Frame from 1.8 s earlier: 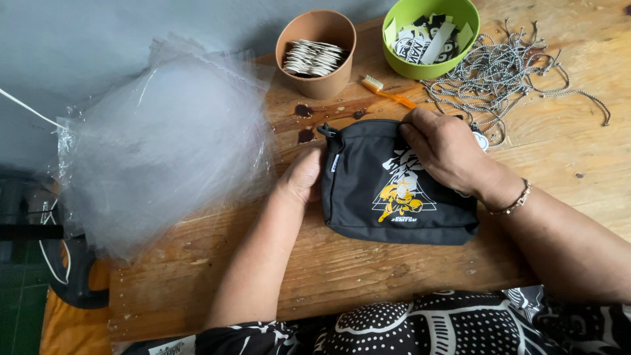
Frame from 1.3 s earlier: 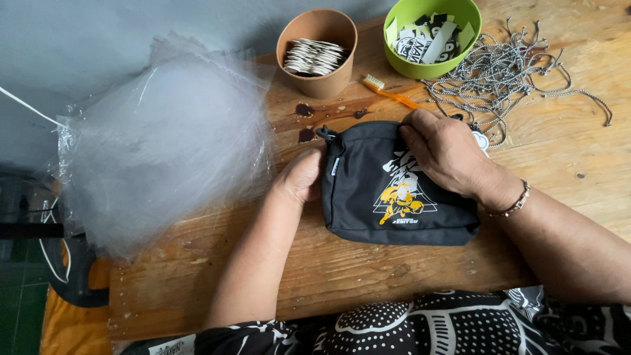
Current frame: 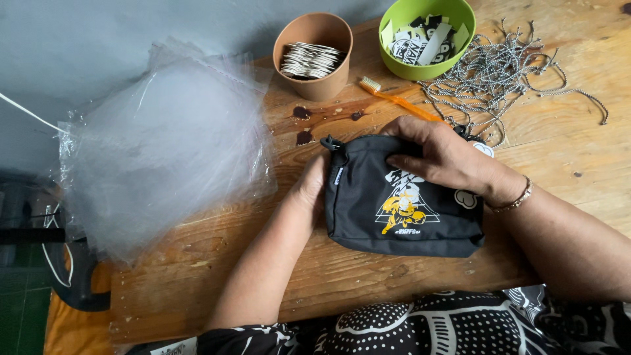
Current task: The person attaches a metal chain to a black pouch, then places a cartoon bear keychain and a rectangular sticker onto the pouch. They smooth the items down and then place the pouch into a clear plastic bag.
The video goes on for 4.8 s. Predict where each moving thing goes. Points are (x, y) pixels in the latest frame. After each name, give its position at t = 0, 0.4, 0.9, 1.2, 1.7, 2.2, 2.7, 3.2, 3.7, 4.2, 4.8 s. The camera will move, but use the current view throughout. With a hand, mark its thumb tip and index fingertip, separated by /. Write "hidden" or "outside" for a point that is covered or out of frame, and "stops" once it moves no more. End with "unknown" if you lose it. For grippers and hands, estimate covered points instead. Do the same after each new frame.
black printed pouch: (402, 197) (401, 203) (401, 204) (399, 204) (401, 198) (408, 202) (409, 206) (410, 210) (408, 211) (406, 205) (395, 190)
cartoon skull-and-bones keychain tag: (471, 182) (467, 192) (467, 192) (466, 193) (468, 181) (464, 192) (467, 196) (470, 200) (469, 200) (471, 190) (471, 156)
left hand: (348, 138)/(367, 140) (349, 132)/(369, 137) (365, 158)/(352, 145) (363, 151)/(349, 142) (356, 145)/(342, 141) (366, 147)/(347, 142) (365, 147)/(345, 142) (369, 150)/(348, 143) (374, 167)/(353, 140) (371, 160)/(352, 140) (351, 154)/(317, 125)
right hand: (388, 163)/(380, 146) (386, 167)/(379, 150) (382, 172)/(377, 147) (383, 167)/(379, 150) (384, 158)/(379, 140) (378, 185)/(365, 139) (386, 186)/(378, 153) (393, 195)/(384, 170) (389, 194)/(387, 168) (386, 184)/(394, 155) (381, 178)/(384, 134)

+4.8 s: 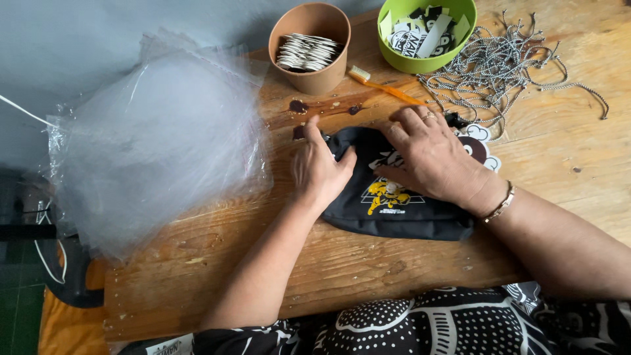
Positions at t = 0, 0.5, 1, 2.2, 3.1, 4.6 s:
black printed pouch: (394, 185) (393, 183) (381, 175) (375, 179) stops
cartoon skull-and-bones keychain tag: (472, 151) (475, 136) (431, 140) stops
left hand: (350, 148)/(315, 119) (397, 168)/(380, 132) (376, 169)/(354, 128) (383, 171)/(359, 129) (380, 172)/(361, 129) (377, 170)/(360, 127)
right hand: (381, 173)/(383, 128) (395, 150)/(392, 123) (358, 184)/(363, 126) (356, 183)/(369, 128) (349, 204)/(349, 146) (348, 206)/(351, 144)

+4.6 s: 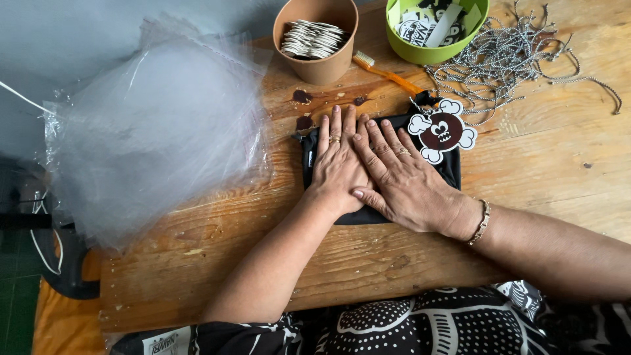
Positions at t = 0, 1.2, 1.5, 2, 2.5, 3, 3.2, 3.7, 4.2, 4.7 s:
rectangular NAWRI sticker: hidden hidden hidden hidden hidden (417, 37) (398, 120) (391, 152) (399, 172) (394, 164)
left hand: (381, 162)/(364, 118) (376, 158)/(363, 117) (382, 161)/(364, 118) (389, 158)/(365, 115) (389, 158)/(364, 115) (389, 158)/(364, 115) (389, 157)/(364, 114) (360, 139)/(363, 130) (371, 134)/(366, 142) (370, 137)/(369, 141)
right hand: (352, 198)/(356, 134) (347, 217)/(348, 146) (350, 208)/(348, 144) (428, 28)/(440, 36) (436, 22)/(437, 22) (441, 26)/(444, 40) (425, 118)/(414, 119) (408, 151)/(401, 145) (390, 152)/(375, 148) (408, 169)/(430, 152)

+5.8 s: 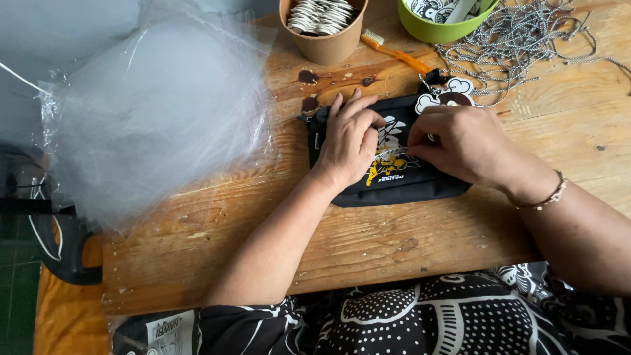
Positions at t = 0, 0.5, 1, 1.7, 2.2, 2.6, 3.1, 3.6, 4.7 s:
rectangular NAWRI sticker: (394, 153) (388, 168) (377, 175) (394, 184) (394, 184) (397, 183) (400, 184) (405, 184) (392, 186)
left hand: (369, 129)/(382, 127) (367, 113)/(381, 122) (369, 115)/(382, 123) (377, 119)/(380, 121) (379, 146)/(373, 150) (380, 191)/(369, 174) (378, 184)/(372, 184) (384, 183)/(374, 182) (376, 192)/(376, 176)
right hand: (413, 151)/(418, 144) (407, 167)/(404, 163) (390, 172)/(389, 171) (411, 181)/(414, 179) (405, 186)/(408, 165) (416, 173)/(412, 165) (412, 178)/(423, 178) (418, 189)/(430, 181) (412, 191)/(419, 179)

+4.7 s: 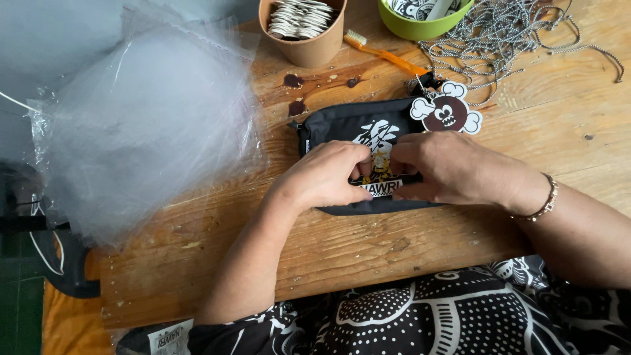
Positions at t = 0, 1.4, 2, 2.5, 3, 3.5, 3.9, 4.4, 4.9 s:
black printed pouch: (381, 157) (402, 163) (416, 150) (418, 151) (444, 149) (461, 136) (457, 131) (456, 131) (451, 136)
cartoon skull-and-bones keychain tag: (445, 113) (475, 184) (490, 174) (492, 175) (514, 167) (531, 155) (527, 151) (527, 151) (521, 153)
rectangular NAWRI sticker: (381, 188) (369, 181) (387, 164) (389, 165) (416, 167) (434, 152) (431, 150) (430, 150) (427, 158)
clear plastic bag: hidden hidden (162, 149) (183, 177) (253, 200) (255, 182) (246, 172) (252, 199) (253, 200)
left hand: (365, 195)/(364, 178) (320, 109)/(309, 107) (242, 120)/(251, 118) (254, 118)/(258, 125) (351, 169)/(323, 183) (337, 149)/(341, 130) (374, 160)/(347, 137) (380, 185)/(357, 178) (380, 177)/(334, 132)
right hand: (400, 193)/(407, 179) (422, 129)/(416, 82) (443, 119)/(442, 93) (447, 118)/(445, 97) (479, 112)/(483, 93) (502, 99)/(506, 84) (498, 93)/(493, 70) (497, 94)/(495, 74) (488, 96)/(478, 70)

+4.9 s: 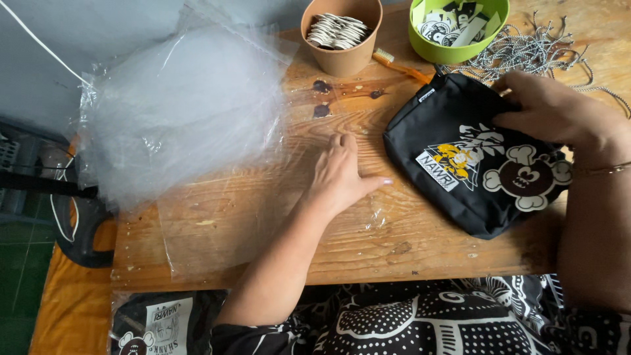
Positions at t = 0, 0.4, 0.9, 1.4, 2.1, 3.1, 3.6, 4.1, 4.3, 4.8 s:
cartoon skull-and-bones keychain tag: (527, 177) (526, 176) (528, 174) (529, 174) (530, 175) (511, 176) stops
rectangular NAWRI sticker: (437, 171) (436, 164) (437, 163) (440, 164) (440, 165) (425, 162) hidden hidden hidden hidden
clear plastic bag: (268, 187) (267, 184) (270, 184) (268, 185) (271, 181) (290, 167) (294, 163) (301, 169) (303, 166) (302, 173)
left hand: (390, 183)/(352, 136) (360, 148)/(353, 155) (389, 179)/(376, 175) (365, 144)/(310, 118) (364, 148)/(359, 156) (367, 141)/(369, 135) (380, 153)/(383, 134) (406, 162)/(383, 150) (392, 156)/(380, 141) (402, 166)/(366, 137)
right hand: (501, 121)/(493, 97) (502, 119)/(493, 107) (504, 117)/(497, 107) (506, 118)/(502, 110) (507, 118)/(504, 107) (469, 104)/(477, 103) (385, 166)/(379, 156) (397, 162)/(383, 155) (395, 168)/(379, 144) (389, 200)/(368, 130)

